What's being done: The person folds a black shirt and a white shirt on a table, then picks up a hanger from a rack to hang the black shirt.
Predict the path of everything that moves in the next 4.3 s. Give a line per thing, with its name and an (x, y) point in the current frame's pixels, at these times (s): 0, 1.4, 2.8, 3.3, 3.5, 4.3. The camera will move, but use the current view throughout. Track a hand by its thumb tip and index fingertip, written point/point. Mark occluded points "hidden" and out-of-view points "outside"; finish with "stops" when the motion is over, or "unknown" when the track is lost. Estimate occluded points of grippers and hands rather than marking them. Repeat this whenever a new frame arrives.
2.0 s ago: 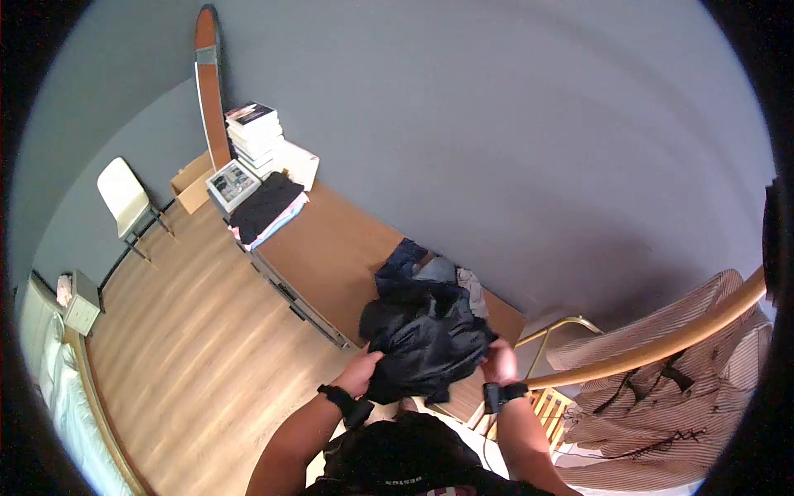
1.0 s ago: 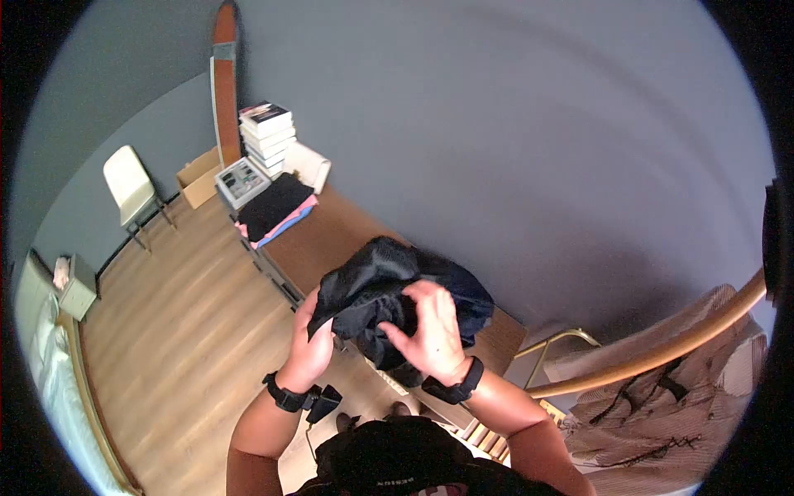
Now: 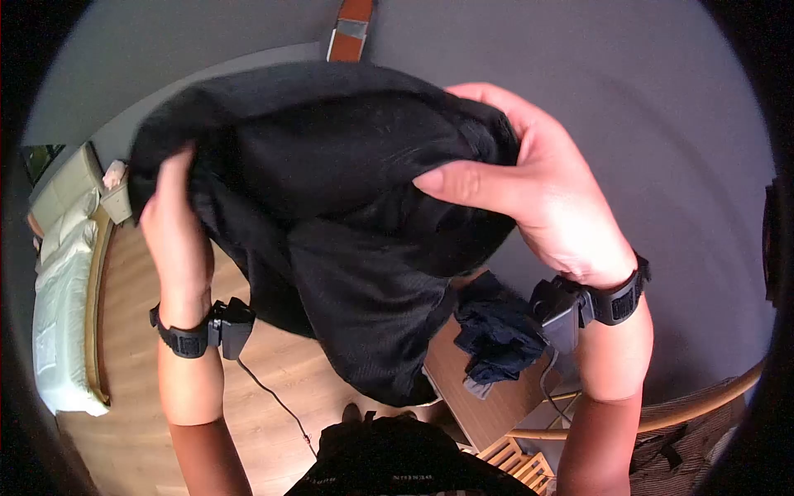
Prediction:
black shirt: (347, 217) (396, 475) outside outside outside hidden
left hand: (179, 154)/(192, 141) (358, 463)/(363, 458) outside outside outside unknown
right hand: (429, 184)/(420, 113) (446, 494)/(444, 474) unknown

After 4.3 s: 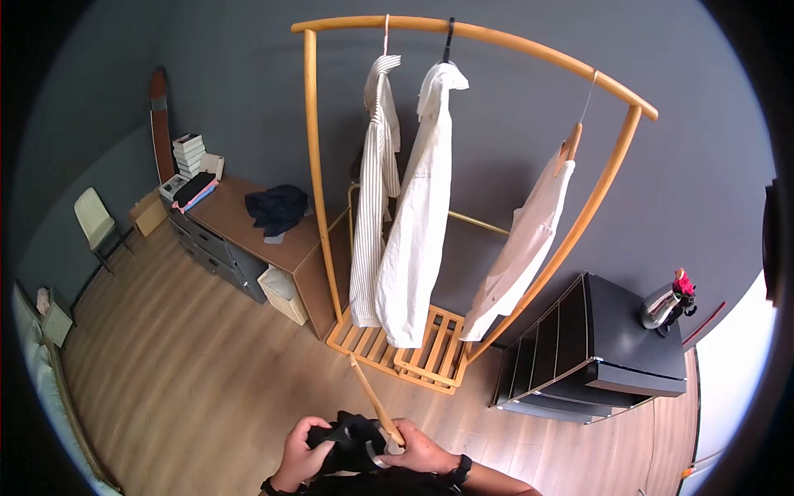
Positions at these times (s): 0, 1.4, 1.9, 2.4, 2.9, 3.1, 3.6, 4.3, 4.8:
black shirt: (347, 444) (277, 444) (299, 447) (307, 464) (320, 462) (320, 464) (329, 462) stops
wooden hanger with metal hook: (388, 430) (359, 422) (370, 440) (367, 436) (370, 431) (368, 445) (371, 439) (372, 441) (361, 432)
left hand: (331, 441)/(324, 428) (253, 420)/(241, 405) (279, 422)/(273, 409) (265, 434)/(269, 414) (262, 452)/(252, 424) (252, 444)/(238, 427) (262, 442)/(259, 435) (260, 440)/(259, 433) (307, 449)/(298, 428)
right hand: (378, 452)/(386, 426) (370, 442)/(347, 432) (375, 471)/(348, 458) (372, 445)/(360, 432) (386, 444)/(380, 435) (386, 450)/(378, 442) (392, 444)/(387, 437) (393, 443)/(392, 436) (363, 444)/(358, 434)

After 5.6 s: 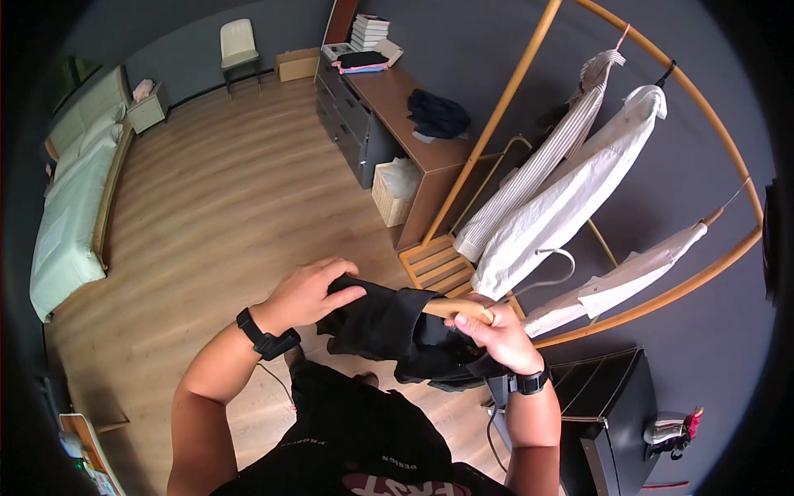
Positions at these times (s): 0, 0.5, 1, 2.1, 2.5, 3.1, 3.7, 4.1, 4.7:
black shirt: (403, 332) (406, 326) (396, 299) (392, 295) (380, 296) (367, 296) (366, 293) (377, 293) (382, 295)
wooden hanger with metal hook: (459, 310) (451, 287) (436, 240) (455, 248) (436, 255) (424, 250) (419, 253) (428, 257) (426, 266)
left hand: (362, 293)/(354, 276) (361, 293)/(350, 277) (335, 256)/(331, 233) (385, 309)/(387, 311) (390, 324)/(382, 317) (379, 327)/(373, 319) (388, 328)/(378, 318) stops
right hand: (455, 321)/(450, 321) (460, 314)/(469, 273) (464, 307)/(472, 303) (462, 323)/(456, 318) (446, 328)/(437, 325) (432, 325)/(425, 322) unknown

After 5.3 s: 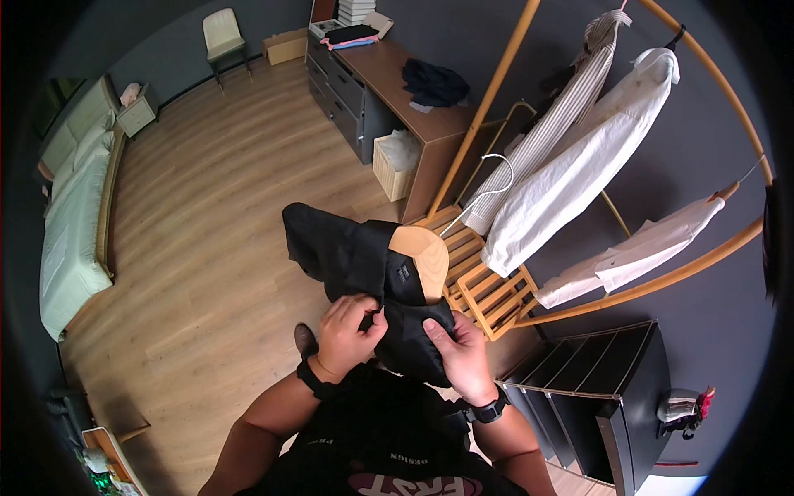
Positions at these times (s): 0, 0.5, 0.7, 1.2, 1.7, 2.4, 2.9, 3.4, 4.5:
wooden hanger with metal hook: (423, 247) (425, 251) (424, 250) (419, 254) (415, 255) (412, 262) (414, 262) (407, 273) (408, 273)
left hand: (378, 310)/(374, 307) (388, 315)/(379, 309) (387, 312)/(381, 302) (386, 318)/(382, 309) (386, 315)/(378, 309) (396, 314)/(392, 306) (391, 315)/(383, 315) (400, 330)/(392, 326) (398, 335)/(397, 335)
right hand: (428, 322)/(426, 319) (430, 324)/(429, 322) (429, 324)/(428, 322) (426, 326)/(424, 327) (424, 326)/(421, 327) (420, 331)/(419, 331) (429, 329)/(444, 306) (416, 340)/(417, 328) (411, 340)/(416, 332)

